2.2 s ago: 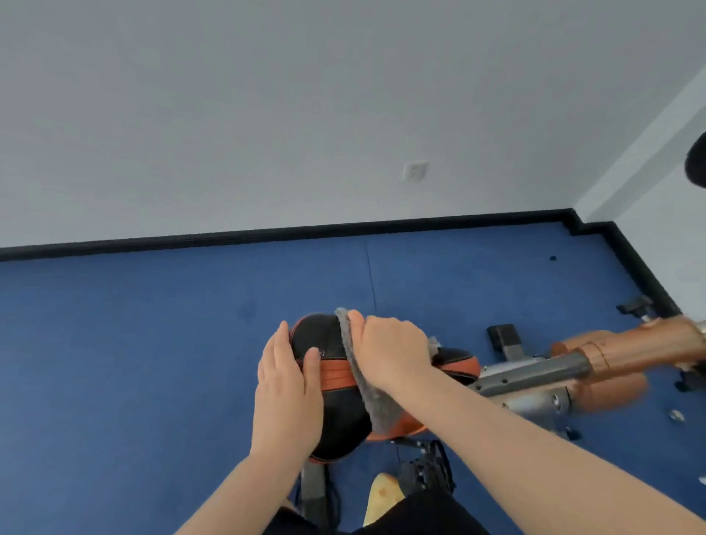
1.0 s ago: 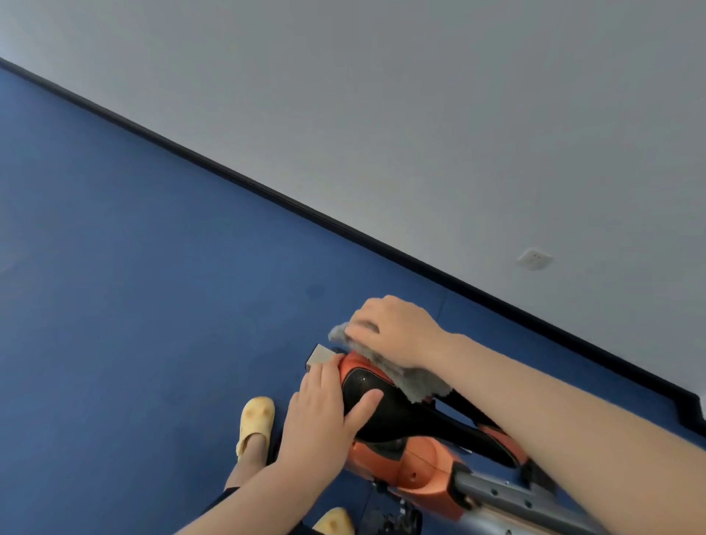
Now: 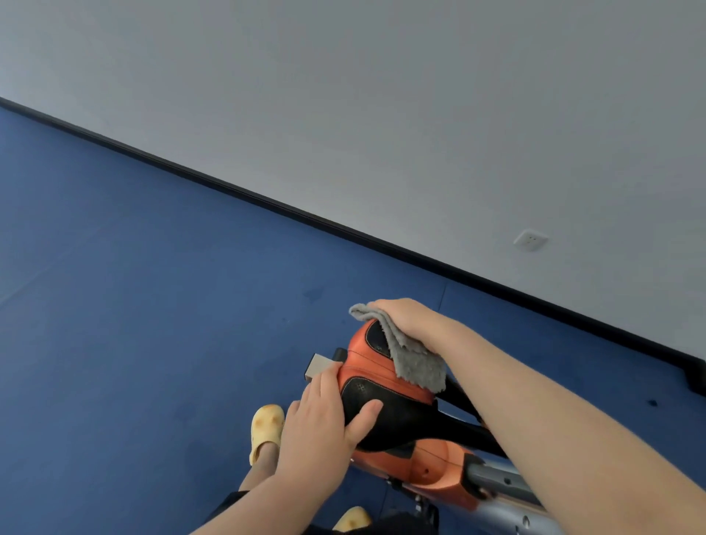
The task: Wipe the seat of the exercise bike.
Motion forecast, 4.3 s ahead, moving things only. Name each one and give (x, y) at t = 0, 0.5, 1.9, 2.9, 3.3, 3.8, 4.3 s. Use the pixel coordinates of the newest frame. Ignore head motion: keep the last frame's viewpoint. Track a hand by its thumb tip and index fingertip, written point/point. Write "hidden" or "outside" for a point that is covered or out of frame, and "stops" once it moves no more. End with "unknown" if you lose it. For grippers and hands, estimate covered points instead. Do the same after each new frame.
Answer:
gray cleaning cloth: (406, 347) (376, 355) (415, 369) (422, 402) (402, 405) (429, 399) (407, 390)
left hand: (374, 395)/(348, 364) (375, 402)/(351, 374) (381, 321)/(406, 315) (410, 334)/(431, 348) (408, 333)/(433, 346) (412, 342)/(426, 349) (419, 346)/(442, 364)
right hand: (368, 300)/(363, 326) (349, 316)/(356, 325) (407, 354)/(418, 334) (380, 378)/(422, 378) (365, 388)/(416, 394) (418, 394)/(467, 421) (389, 375)/(432, 419)

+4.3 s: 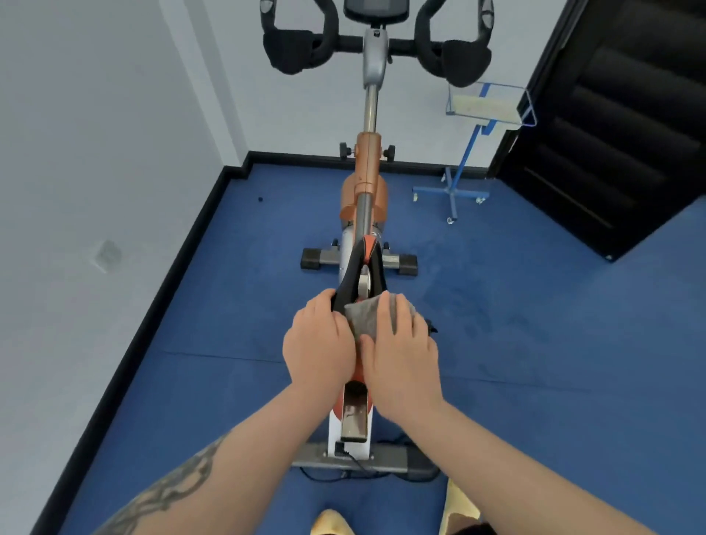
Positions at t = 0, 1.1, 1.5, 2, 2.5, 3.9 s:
gray cleaning cloth: (371, 314) (370, 309) (376, 317) (370, 284) (343, 260) (319, 332)
left hand: (326, 313)/(334, 293) (328, 313)/(333, 292) (329, 312)/(333, 292) (334, 313)/(337, 291) (331, 311)/(335, 293) (356, 353)/(317, 385)
right hand: (363, 332)/(387, 290) (374, 317)/(391, 286) (376, 332)/(397, 299) (370, 287)/(393, 262) (338, 269)/(349, 283) (340, 338)/(309, 361)

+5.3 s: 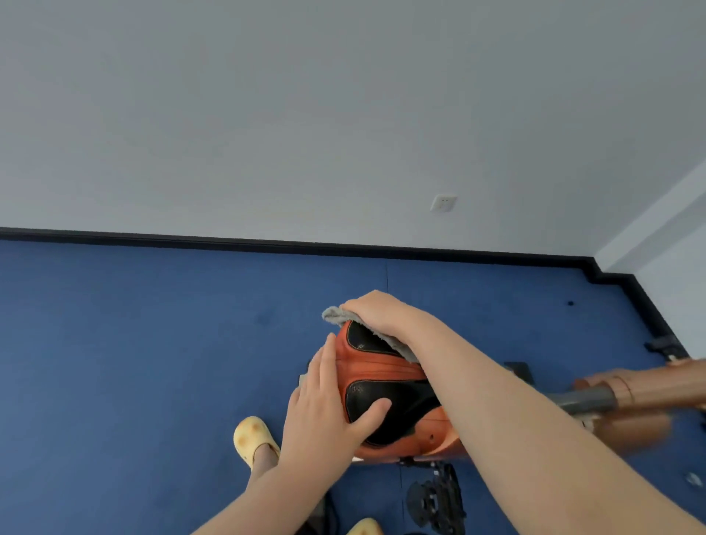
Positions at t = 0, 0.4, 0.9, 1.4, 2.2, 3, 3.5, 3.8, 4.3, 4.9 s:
gray cleaning cloth: (370, 328) (400, 350) (421, 342) (465, 354) (468, 350) (402, 365) (405, 392) (407, 384) (430, 367) (405, 356)
left hand: (387, 400)/(336, 333) (362, 334)/(378, 317) (387, 308)/(399, 306) (381, 310)/(393, 320) (400, 321)/(413, 335) (398, 315)/(413, 331) (395, 313)/(410, 329) (396, 314)/(411, 331) (399, 317)/(413, 331) (400, 310)/(408, 332)
right hand: (342, 306)/(346, 325) (372, 304)/(364, 319) (431, 328)/(433, 350) (483, 346)/(470, 352) (454, 342)/(488, 331) (389, 366)/(439, 371) (390, 377)/(440, 390) (384, 374)/(432, 384) (421, 366)/(465, 368) (358, 331)/(393, 325)

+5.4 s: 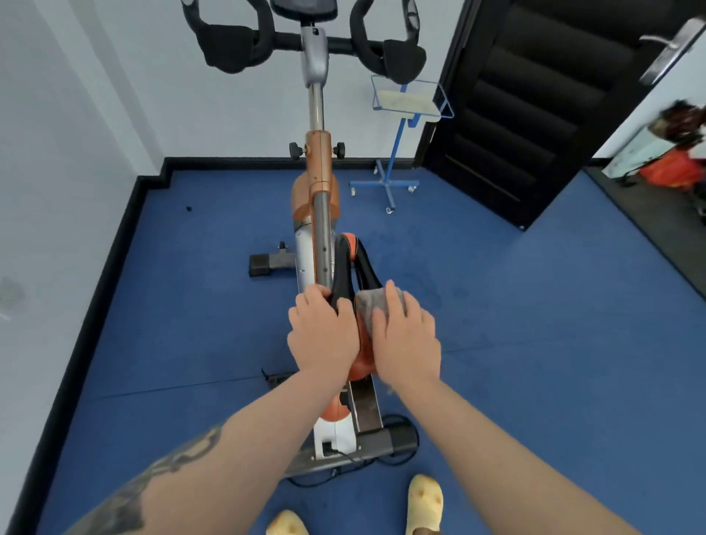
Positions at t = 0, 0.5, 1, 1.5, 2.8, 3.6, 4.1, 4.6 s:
gray cleaning cloth: (375, 304) (368, 290) (359, 287) (352, 258) (332, 260) (346, 278) (357, 290) (367, 295)
left hand: (337, 297)/(331, 294) (335, 298)/(336, 291) (317, 305)/(325, 298) (314, 308)/(325, 301) (304, 327)/(315, 308) (345, 334)/(313, 336) (354, 321)/(333, 316) (386, 319)/(390, 323)
right hand: (385, 306)/(398, 280) (371, 294)/(381, 274) (360, 292)/(372, 256) (348, 265)/(363, 233) (340, 274)/(311, 261) (348, 279)/(314, 277) (373, 298)/(332, 277) (386, 301)/(338, 280)

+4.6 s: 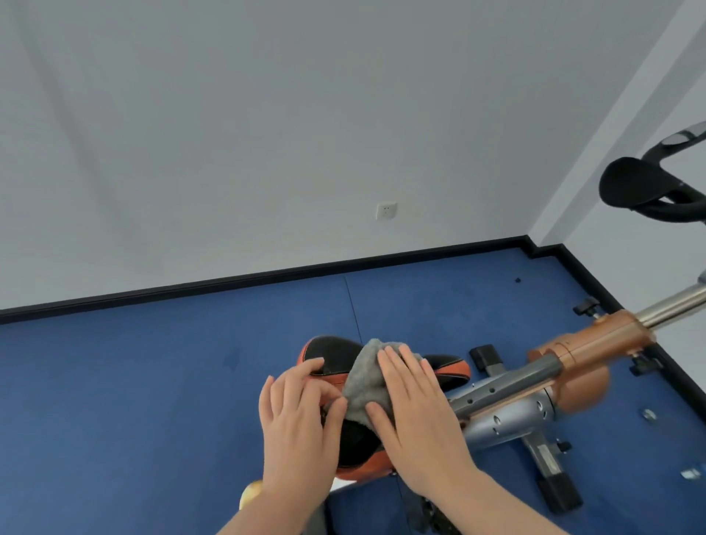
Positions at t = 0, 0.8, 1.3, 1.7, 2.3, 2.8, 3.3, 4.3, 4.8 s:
gray cleaning cloth: (372, 378) (338, 356) (399, 359) (436, 358) (411, 380) (400, 383) (364, 397) (363, 396) (373, 386)
left hand: (344, 398)/(341, 404) (291, 373)/(306, 350) (348, 360)/(350, 344) (363, 348)/(371, 351) (359, 352)/(373, 349) (360, 337)/(375, 349) (352, 339)/(374, 348) (354, 339)/(372, 351) (355, 344)/(374, 349)
right hand: (368, 401)/(382, 345) (328, 352)/(313, 336) (402, 336)/(410, 356) (452, 333)/(443, 345) (413, 373)/(461, 393) (397, 381)/(426, 398) (344, 389)/(400, 394) (340, 393)/(388, 392) (357, 373)/(394, 368)

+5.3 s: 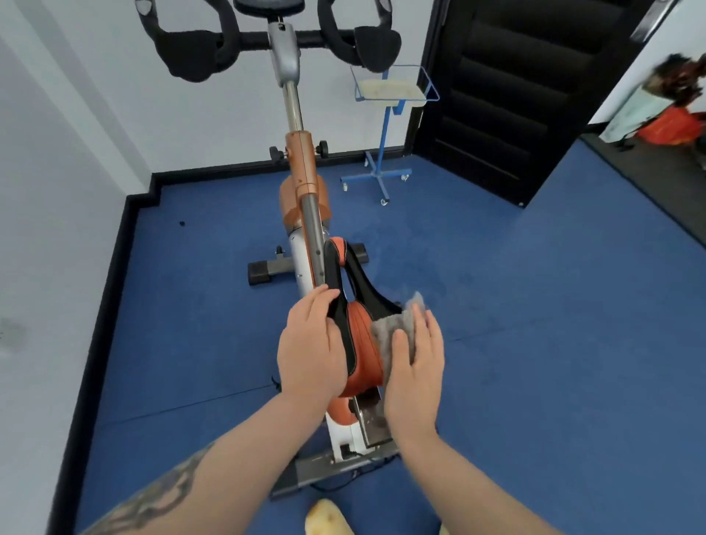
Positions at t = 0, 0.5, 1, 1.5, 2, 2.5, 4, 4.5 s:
gray cleaning cloth: (397, 329) (413, 346) (394, 325) (363, 302) (367, 308) (350, 297) (335, 288) (335, 306)
left hand: (322, 319)/(335, 292) (326, 316)/(347, 289) (323, 318)/(345, 291) (316, 317)/(328, 296) (298, 332)/(313, 322) (285, 361)/(292, 340) (285, 365)/(300, 343) (334, 379)/(311, 389)
right hand: (398, 326)/(407, 297) (413, 348)/(444, 343) (382, 337)/(395, 304) (362, 307)/(362, 276) (361, 345)/(345, 312) (350, 312)/(336, 281) (327, 276)/(302, 284) (314, 324)/(308, 333)

